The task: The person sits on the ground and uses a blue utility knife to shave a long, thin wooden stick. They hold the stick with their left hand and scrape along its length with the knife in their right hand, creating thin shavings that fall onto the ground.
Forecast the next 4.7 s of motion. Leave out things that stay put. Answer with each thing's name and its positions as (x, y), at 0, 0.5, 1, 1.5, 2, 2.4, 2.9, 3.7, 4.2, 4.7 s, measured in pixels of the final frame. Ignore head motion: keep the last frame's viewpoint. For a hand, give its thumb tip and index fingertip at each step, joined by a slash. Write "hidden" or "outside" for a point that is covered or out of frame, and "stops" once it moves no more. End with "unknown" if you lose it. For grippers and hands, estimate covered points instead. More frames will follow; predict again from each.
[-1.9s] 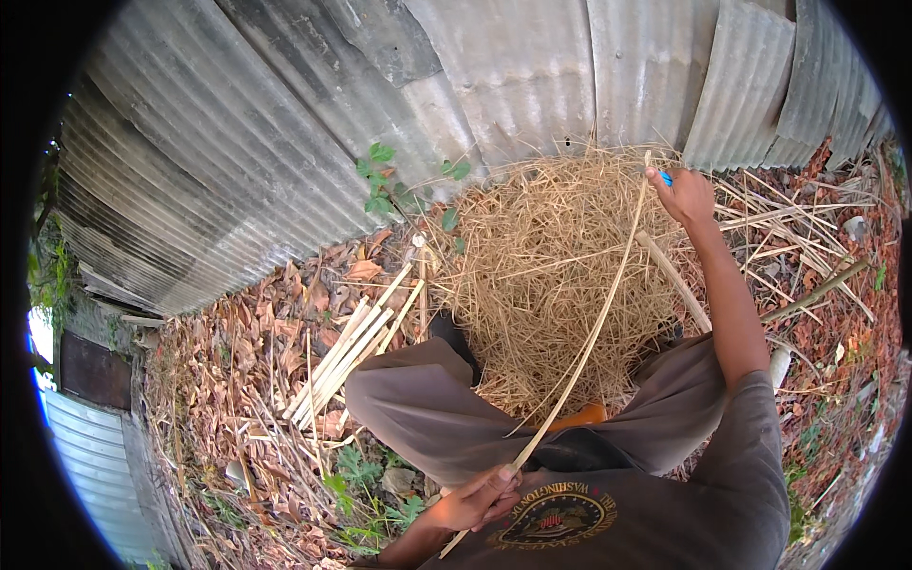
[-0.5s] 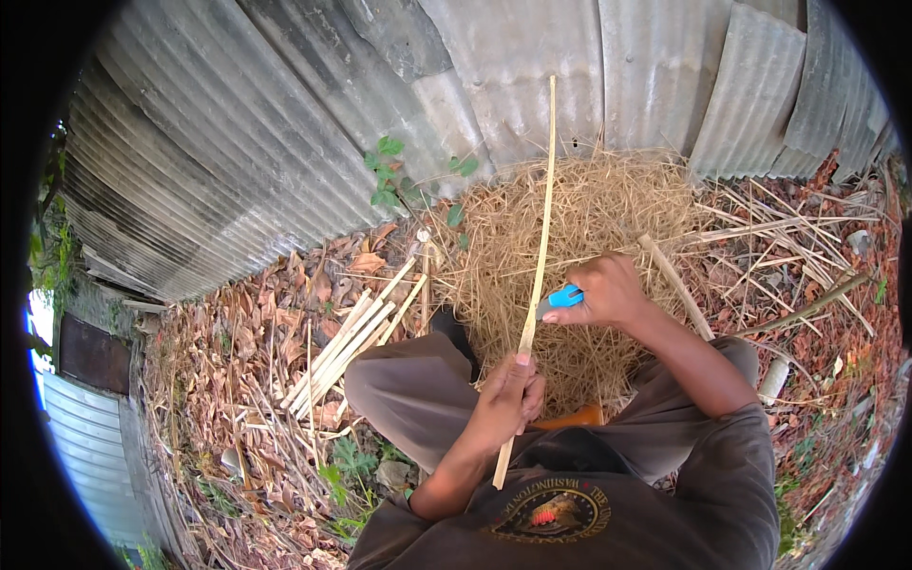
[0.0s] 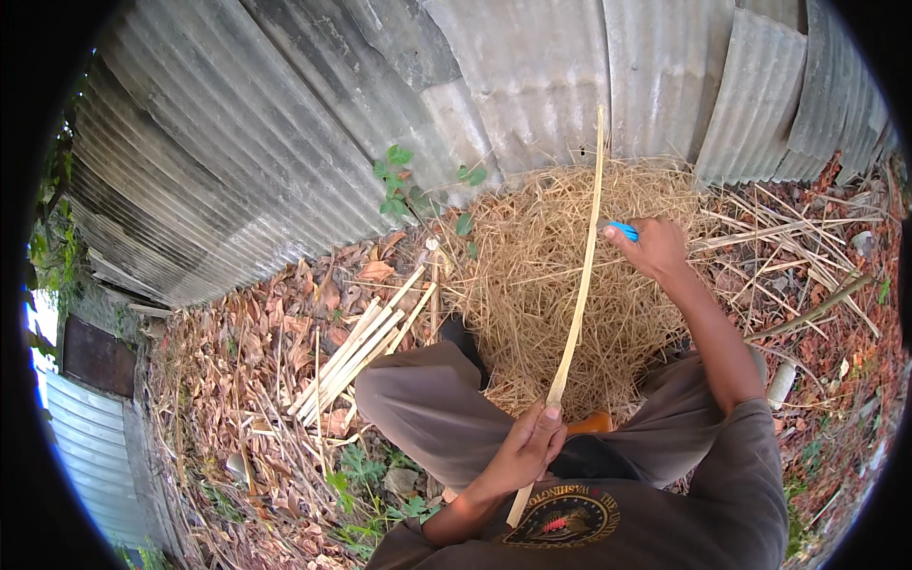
long thin wooden stick: (580, 311) (557, 280) (568, 309) (588, 342) (585, 370) (540, 303) (562, 277) (566, 295) (595, 354) (523, 392)
blue utility knife: (624, 231) (578, 309) (600, 265) (643, 215) (693, 185) (671, 213) (585, 302) (598, 254) (680, 185) (644, 237)
left hand: (551, 403)/(554, 426) (542, 367)/(550, 393) (546, 400)/(548, 424) (534, 461)/(540, 475) (490, 496)/(489, 512) (508, 403)/(513, 424) (549, 370)/(553, 391) (539, 383)/(549, 410) (502, 479)/(509, 498) (443, 507)/(463, 512)
right hand: (601, 237)/(634, 251) (557, 336)/(599, 309) (577, 287)/(617, 272) (628, 210)/(658, 224) (684, 186)/(707, 201) (648, 204)/(672, 229) (564, 331)/(605, 298) (573, 272)/(613, 264) (655, 182)/(685, 203) (708, 162)/(723, 186)

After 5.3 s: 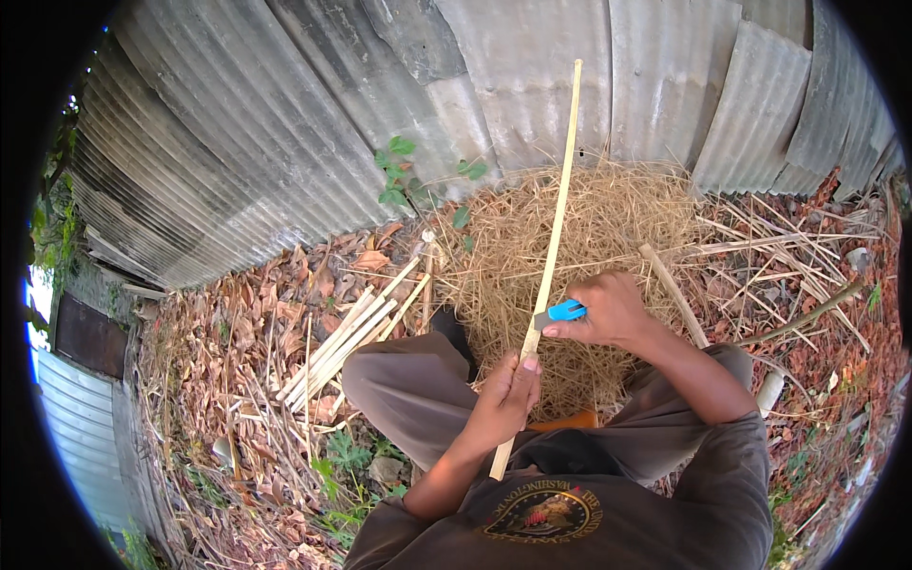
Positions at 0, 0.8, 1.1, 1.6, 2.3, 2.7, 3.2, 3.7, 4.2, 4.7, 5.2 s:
long thin wooden stick: (550, 269) (568, 291) (569, 300) (574, 346) (516, 282) (560, 276) (568, 291) (575, 323) (565, 359) (536, 333) (552, 260)
blue utility knife: (567, 312) (607, 246) (615, 231) (678, 184) (592, 267) (577, 299) (604, 252) (633, 214) (671, 197) (707, 192) (569, 306)
left hand: (531, 359)/(533, 377) (547, 384)/(544, 397) (543, 402)/(541, 413) (495, 469)/(491, 481) (502, 377)/(512, 382) (538, 358)/(548, 374) (537, 379)/(545, 398) (524, 428)/(530, 445) (476, 478)/(489, 488) (458, 446)/(465, 458) (539, 349)/(540, 363)
right hand: (546, 337)/(587, 313) (580, 268)/(622, 254) (594, 246)/(631, 240) (651, 186)/(678, 201) (567, 285)/(603, 276) (554, 319)/(599, 293) (577, 262)/(619, 259) (608, 220)/(642, 232) (653, 196)/(681, 207) (687, 180)/(704, 212) (545, 332)/(586, 310)

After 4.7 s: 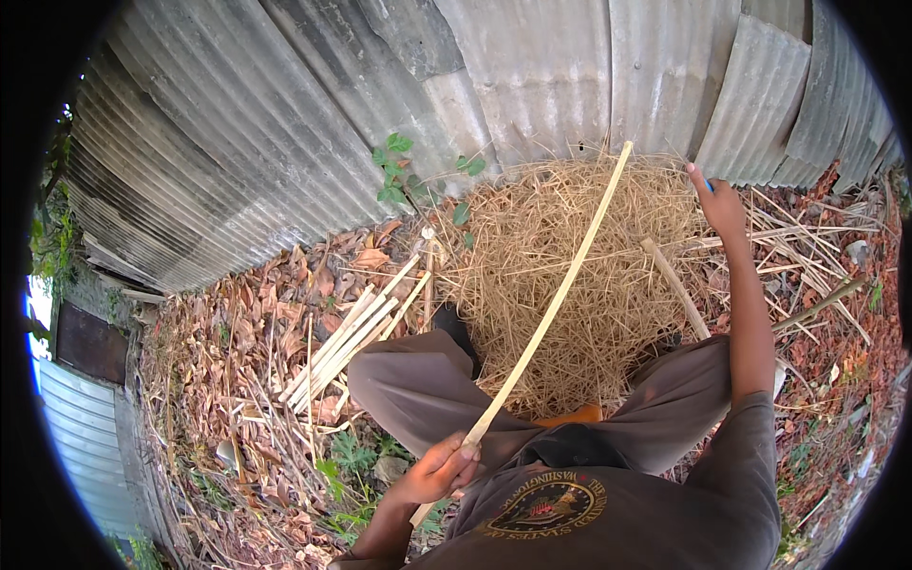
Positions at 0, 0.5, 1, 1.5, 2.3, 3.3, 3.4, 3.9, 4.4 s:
long thin wooden stick: (542, 331) (558, 256) (560, 273) (565, 323) (578, 320) (561, 362) (558, 367) (590, 322) (533, 239)
blue utility knife: (710, 187) (574, 303) (579, 278) (622, 224) (627, 227) (672, 201) (689, 192) (700, 196) (597, 262)
left hand: (465, 447)/(472, 458) (545, 347)/(547, 361) (547, 358)/(545, 374) (523, 436)/(524, 441) (538, 431)/(548, 428) (473, 480)/(488, 483) (457, 493)/(471, 497) (477, 458)/(483, 466) (524, 349)/(529, 328)
right hand: (690, 174)/(706, 206) (551, 330)/(591, 306) (558, 303)/(602, 275) (602, 233)/(634, 242) (603, 236)/(639, 236) (661, 197)/(686, 202) (694, 189)/(713, 209) (691, 186)/(703, 207) (577, 274)/(608, 272)

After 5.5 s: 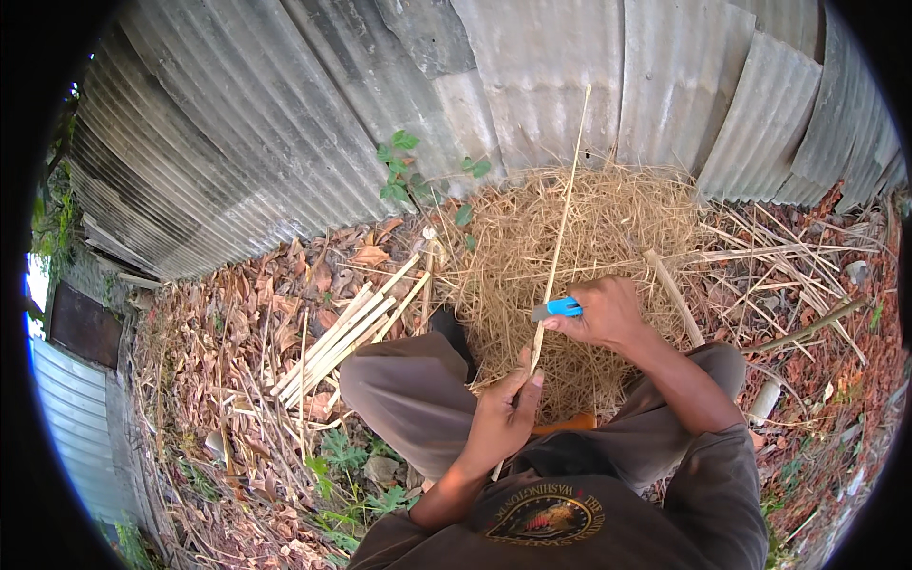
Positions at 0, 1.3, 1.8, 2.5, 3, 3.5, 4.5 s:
long thin wooden stick: (550, 282) (563, 318) (560, 365) (486, 292) (570, 258) (555, 269) (587, 307)
blue utility knife: (564, 308) (605, 249) (649, 218) (707, 206) (584, 306) (575, 283) (631, 224)
left hand: (540, 382)/(537, 356) (529, 434)/(529, 413) (484, 494)/(487, 491) (447, 438)/(458, 411) (550, 363)/(554, 331) (545, 366)/(548, 340) (542, 436)/(544, 406)
right hand: (545, 322)/(588, 306) (579, 263)/(615, 266) (626, 220)/(656, 233) (691, 192)/(707, 225) (561, 334)/(606, 311) (557, 300)/(598, 278) (607, 234)/(641, 247)

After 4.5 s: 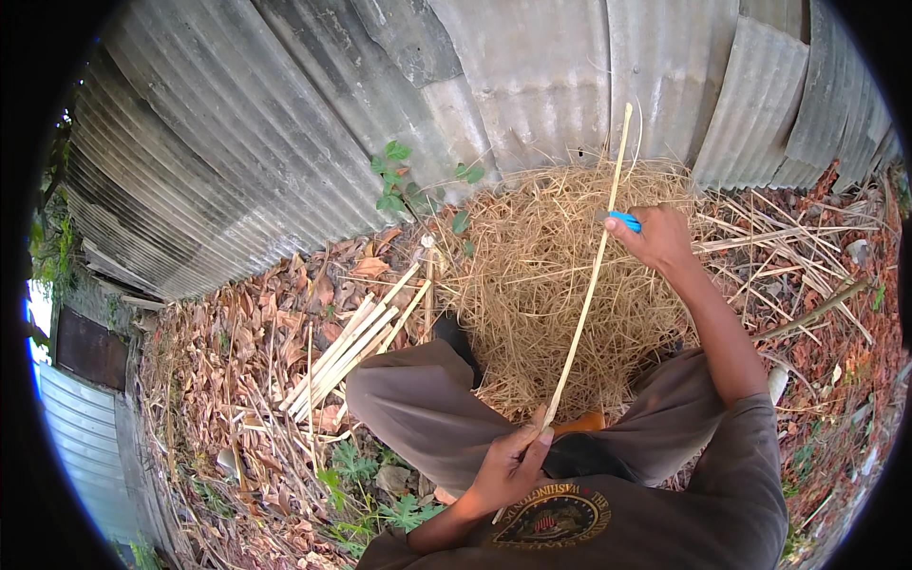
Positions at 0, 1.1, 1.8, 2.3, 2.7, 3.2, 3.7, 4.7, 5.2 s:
long thin wooden stick: (586, 308) (586, 342) (588, 299) (563, 286) (558, 279) (556, 295) (576, 319) (556, 315) (588, 285)
blue utility knife: (626, 221) (645, 200) (645, 222) (609, 246) (581, 306) (578, 292) (612, 237) (655, 200) (637, 228)
left hand: (547, 438)/(548, 408) (525, 482)/(536, 461) (521, 427)/(542, 407) (537, 382)/(550, 401) (545, 377)/(548, 394) (531, 383)/(539, 409) (529, 424)/(536, 451) (497, 442)/(500, 450) (552, 397)/(566, 396)
right hand: (601, 233)/(637, 243) (638, 198)/(667, 213) (623, 203)/(619, 232) (586, 259)/(608, 256) (563, 332)/(607, 300) (559, 304)/(598, 286) (594, 244)/(629, 243) (642, 188)/(643, 220) (605, 214)/(607, 228)

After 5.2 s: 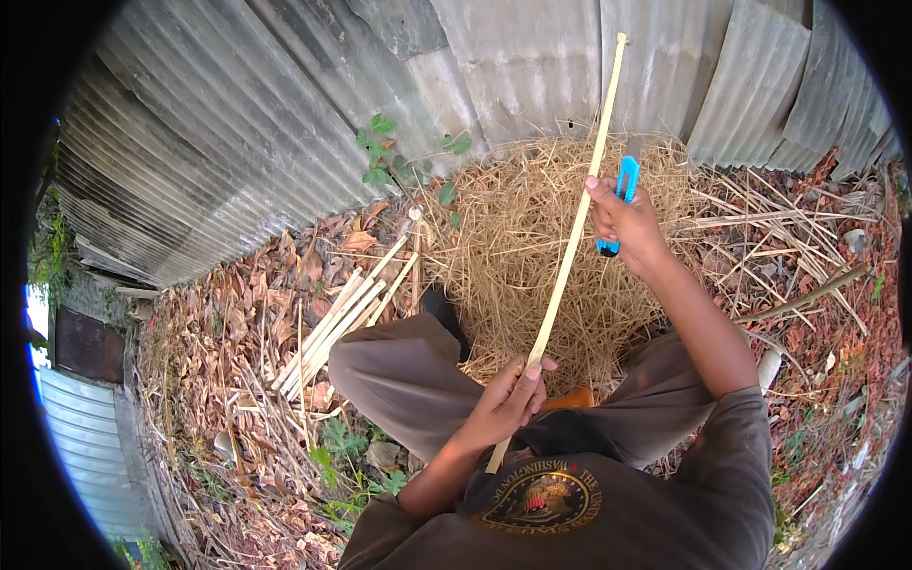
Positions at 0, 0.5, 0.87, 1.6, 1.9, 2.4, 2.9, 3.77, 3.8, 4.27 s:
long thin wooden stick: (570, 255) (529, 247) (535, 258) (538, 277) (551, 295) (526, 278) (533, 283) (551, 308) (550, 310) (556, 327)
blue utility knife: (623, 197) (558, 285) (558, 275) (567, 247) (585, 218) (544, 301) (561, 252) (597, 212) (598, 208) (617, 192)
left hand: (534, 371)/(549, 371) (529, 346)/(538, 329) (533, 356)/(541, 342) (531, 364)/(542, 353) (538, 392)/(549, 379) (516, 376)/(526, 363) (522, 380)/(533, 368) (511, 426)/(521, 412) (511, 429)/(521, 414) (497, 459)/(507, 443)
right hand: (589, 182)/(592, 197) (536, 308)/(583, 287) (537, 301)/(585, 279) (545, 277)/(589, 254) (565, 229)/(605, 229) (524, 328)/(572, 300) (543, 272)/(585, 253) (576, 221)/(613, 219) (579, 217)/(615, 217) (599, 195)/(630, 200)

